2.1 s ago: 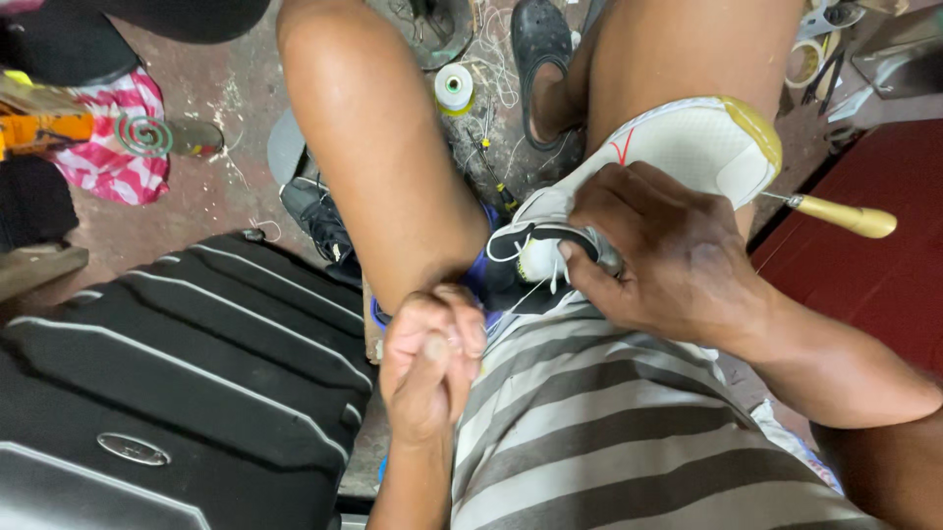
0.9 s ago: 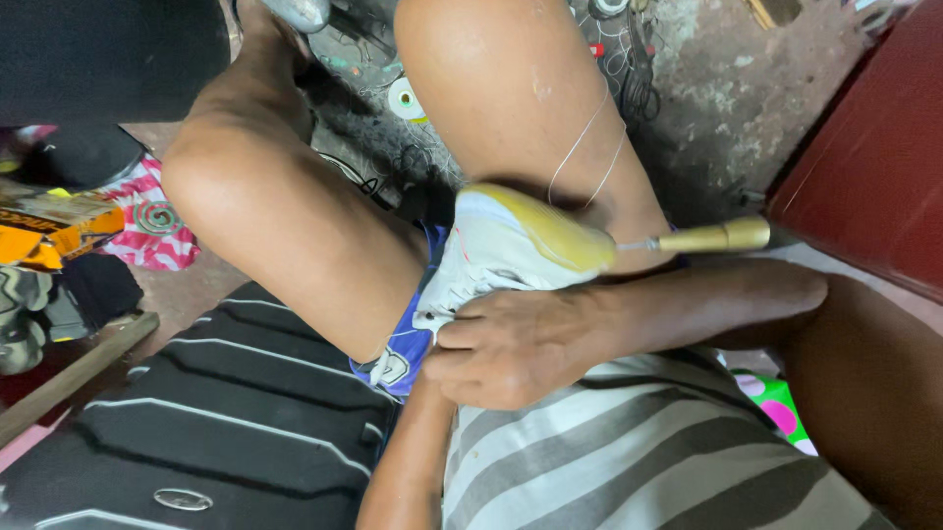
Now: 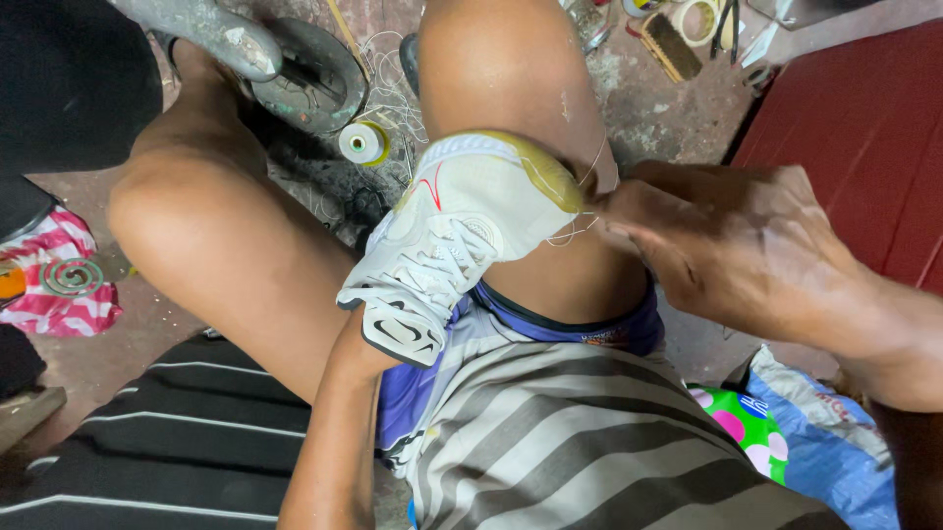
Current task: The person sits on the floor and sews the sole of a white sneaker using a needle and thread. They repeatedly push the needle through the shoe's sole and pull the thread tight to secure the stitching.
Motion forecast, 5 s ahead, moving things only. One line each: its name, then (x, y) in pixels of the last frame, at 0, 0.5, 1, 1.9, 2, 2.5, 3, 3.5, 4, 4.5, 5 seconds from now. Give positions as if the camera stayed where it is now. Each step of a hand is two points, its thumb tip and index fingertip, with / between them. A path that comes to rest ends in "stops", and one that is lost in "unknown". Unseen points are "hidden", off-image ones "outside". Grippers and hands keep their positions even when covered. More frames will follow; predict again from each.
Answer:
white sneaker with yellow sole: (460, 228) (456, 234) (459, 217) (446, 288) (447, 291) (474, 282) (532, 312) (535, 300) (477, 229) (473, 242) (546, 240)
wooden-handled sewing awl: (626, 218) (597, 221) (597, 202) (645, 154) (645, 152) (691, 154) (689, 157) (667, 191) (688, 219) (654, 186) (645, 198)
white sewing thread: (575, 228) (568, 237) (559, 223) (588, 209) (590, 207) (586, 215) (599, 217) (592, 214) (611, 230) (594, 224) (563, 204)
left hand: (430, 329)/(433, 311) (428, 322)/(432, 282) (420, 306)/(427, 273) (427, 346)/(436, 316) (423, 349)/(432, 319) (346, 363)/(315, 333) (575, 214)/(569, 185) (550, 197)/(550, 184) (553, 262)/(560, 186) (618, 263)/(576, 138) (621, 255)/(571, 124)
right hand: (647, 226)/(627, 222) (581, 233)/(604, 206) (573, 213)/(591, 187) (572, 228)/(669, 149) (582, 227)/(676, 145) (630, 230)/(730, 151) (627, 231)/(716, 155) (614, 241)/(599, 209) (654, 247)/(646, 244) (636, 179)/(643, 162) (676, 181)/(672, 149)

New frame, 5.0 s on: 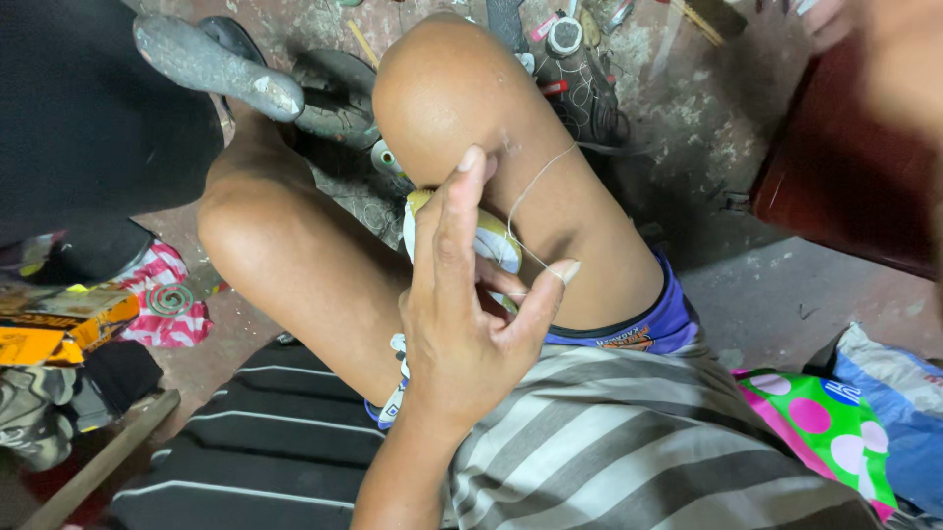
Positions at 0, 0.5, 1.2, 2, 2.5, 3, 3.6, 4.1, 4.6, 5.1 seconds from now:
white sneaker with yellow sole: (483, 258) (461, 269) (455, 285) (468, 271) (455, 286) (455, 292) (458, 299) (458, 299) (458, 299) (466, 288)
wooden-handled sewing awl: (595, 200) (591, 213) (545, 202) (547, 203) (603, 211) (541, 211) (552, 226) (487, 276) (637, 123) (571, 251)
white sewing thread: (519, 213) (526, 234) (528, 211) (521, 211) (536, 218) (510, 219) (503, 239) (524, 167) (542, 161) (549, 160)
left hand: (565, 262)/(464, 156) (431, 325)/(390, 263) (414, 399)/(417, 444) (464, 394)/(417, 372) (428, 385)/(432, 419) (426, 388)/(437, 414) (455, 375)/(446, 354) (444, 397)/(457, 415) (458, 319)/(284, 282) (513, 273)/(404, 175)
right hand: (653, 168)/(644, 136) (574, 251)/(542, 181) (501, 239)/(496, 171) (494, 230)/(507, 161) (584, 274)/(559, 120) (489, 274)/(488, 185) (508, 253)/(528, 250) (455, 271)/(480, 252) (630, 110)/(593, 118) (548, 264)/(513, 245)

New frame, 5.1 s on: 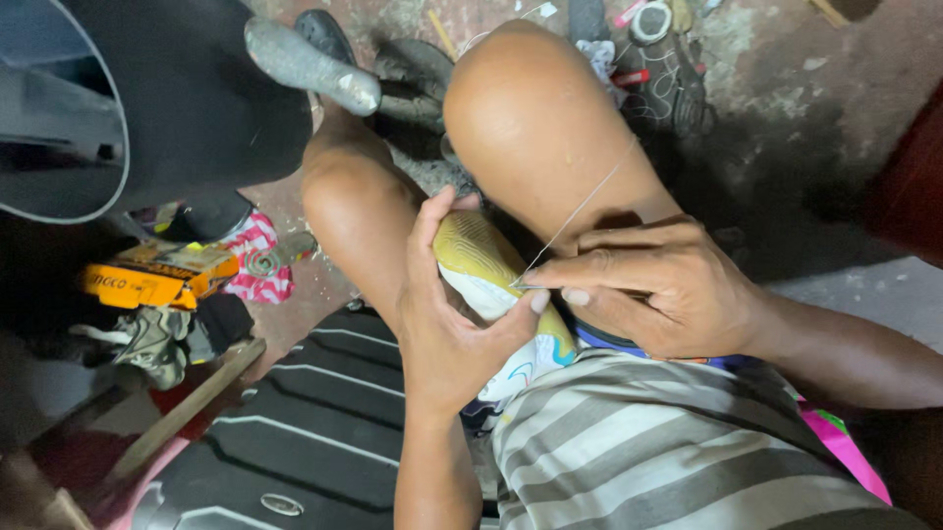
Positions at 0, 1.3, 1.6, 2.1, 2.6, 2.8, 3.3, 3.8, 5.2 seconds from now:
white sneaker with yellow sole: (494, 302) (513, 285) (512, 278) (469, 305) (496, 273) (494, 256) (527, 260) (527, 272) (519, 234)
wooden-handled sewing awl: (589, 289) (573, 249) (570, 263) (563, 293) (563, 293) (563, 293) (563, 293) (563, 293) (598, 276)
white sewing thread: (572, 218) (572, 218) (572, 218) (371, 375) (436, 379) (439, 400) (387, 409) (623, 197) (649, 196)
left hand: (539, 294)/(441, 193) (555, 277)/(476, 187) (560, 277)/(482, 185) (358, 326)/(333, 283) (455, 381)/(445, 380) (461, 422)/(456, 416) (479, 360)/(484, 348) (538, 367)/(532, 343) (487, 315)/(492, 284)
right hand: (572, 291)/(538, 270) (623, 259)/(572, 242) (610, 267)/(588, 250) (575, 311)/(549, 245) (464, 374)/(463, 351) (457, 332)/(463, 312) (467, 364)/(475, 344) (503, 404)/(492, 391) (672, 259)/(664, 264)

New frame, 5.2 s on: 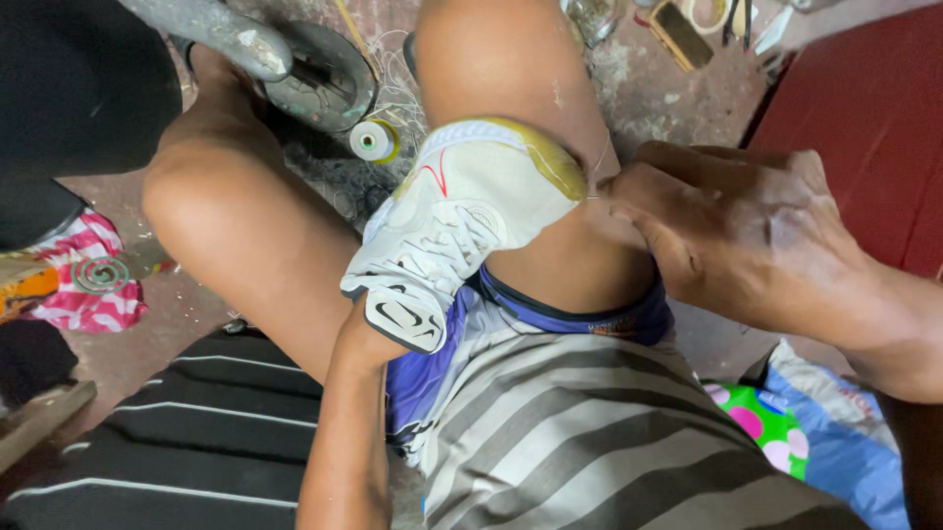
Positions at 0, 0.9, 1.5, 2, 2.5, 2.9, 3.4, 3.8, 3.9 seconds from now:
white sneaker with yellow sole: (460, 221) (472, 211) (475, 243) (444, 272) (441, 285) (451, 273) (522, 279) (522, 275) (519, 263)
wooden-handled sewing awl: (619, 202) (566, 219) (591, 185) (613, 156) (680, 99) (714, 93) (702, 113) (658, 204) (639, 190)
white sewing thread: (597, 177) hidden hidden (586, 171) (593, 153) (575, 170) (597, 163) (576, 191) (620, 135)
left hand: (426, 305)/(431, 272) (424, 302)/(434, 280) (433, 319)/(448, 295) (420, 330)/(431, 304) (399, 356)/(410, 331) (334, 369)/(335, 334) (562, 195)/(549, 146) (537, 190)/(530, 172) (522, 192)/(517, 173)
right hand: (655, 208)/(651, 211) (594, 214)/(613, 210) (607, 186)/(606, 177) (564, 207)/(614, 155) (590, 193)/(689, 114) (625, 194)/(737, 115) (609, 211)/(706, 136) (622, 274)/(629, 242) (620, 235)/(623, 232)

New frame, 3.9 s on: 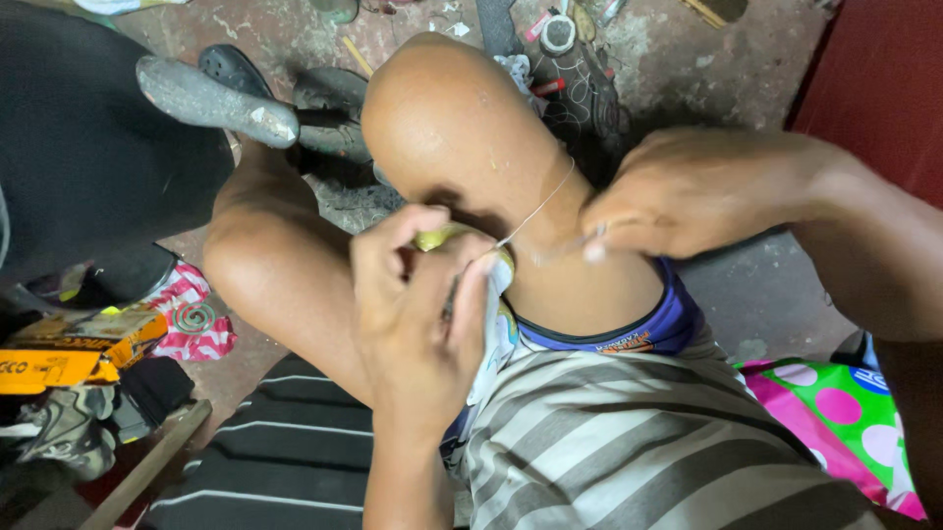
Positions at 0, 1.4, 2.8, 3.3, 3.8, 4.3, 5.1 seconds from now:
white sneaker with yellow sole: (491, 317) (438, 338) (443, 293) (444, 298) (451, 298) (472, 290) (475, 300)
wooden-handled sewing awl: (597, 236) (565, 250) (503, 220) (494, 226) (508, 228) (626, 193) (565, 293)
white sewing thread: (530, 216) (508, 232) (457, 412) (486, 214) (527, 204) (577, 191) (577, 191)
left hand: (474, 256)/(464, 241) (426, 410)/(404, 398) (431, 451)/(423, 451) (440, 387)/(434, 382) (376, 451)/(325, 440) (528, 256)/(387, 177) (538, 291)/(418, 198)
right hand: (604, 265)/(614, 256) (511, 280)/(488, 202) (478, 227)/(453, 184) (464, 231)/(450, 196) (467, 244)/(452, 196) (609, 194)/(590, 185) (568, 291)/(521, 278)

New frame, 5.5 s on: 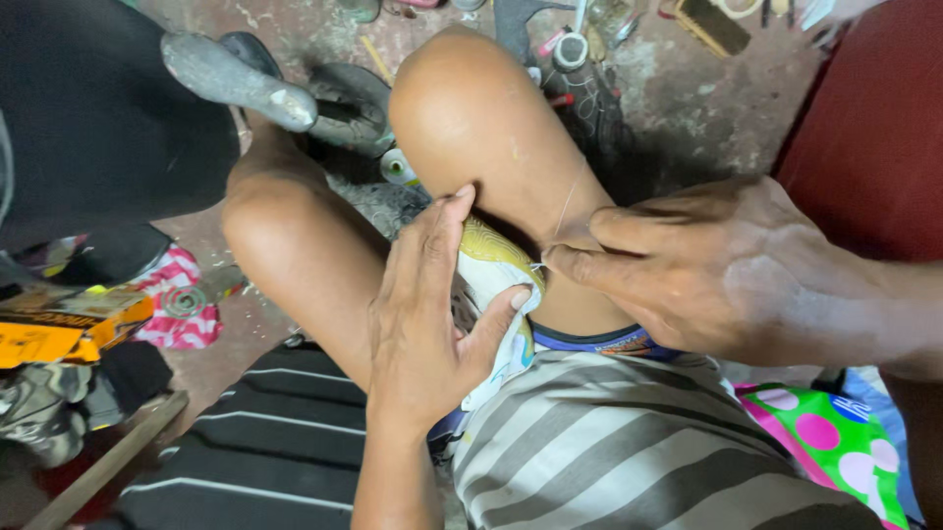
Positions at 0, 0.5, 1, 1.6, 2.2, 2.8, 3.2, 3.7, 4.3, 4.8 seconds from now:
white sneaker with yellow sole: (498, 294) (486, 287) (448, 313) (442, 278) (446, 265) (471, 271) (494, 275) (498, 304) (464, 270) (463, 238)
wooden-handled sewing awl: (560, 265) (566, 267) (574, 270) (574, 270) (574, 270) (574, 270) (574, 270) (574, 270) (597, 259) (540, 248)
white sewing thread: (564, 209) (564, 209) (534, 218) (399, 411) (411, 392) (362, 434) (599, 204) (607, 215) hidden hidden
left hand: (525, 292)/(463, 188) (529, 279)/(473, 179) (329, 386)/(315, 357) (376, 408)/(367, 399) (411, 402)/(407, 401) (459, 364)/(457, 346) (472, 344)/(471, 324) (481, 339)/(480, 312) (452, 331)/(460, 302) (422, 304)/(425, 272)
right hand: (642, 300)/(575, 256) (559, 268)/(526, 242) (515, 442)/(480, 357) (442, 331)/(431, 312) (446, 317)/(413, 299) (438, 386)/(419, 367) (452, 404)/(438, 393) (459, 449)/(449, 432) (588, 258)/(582, 230) (571, 246)/(559, 244)

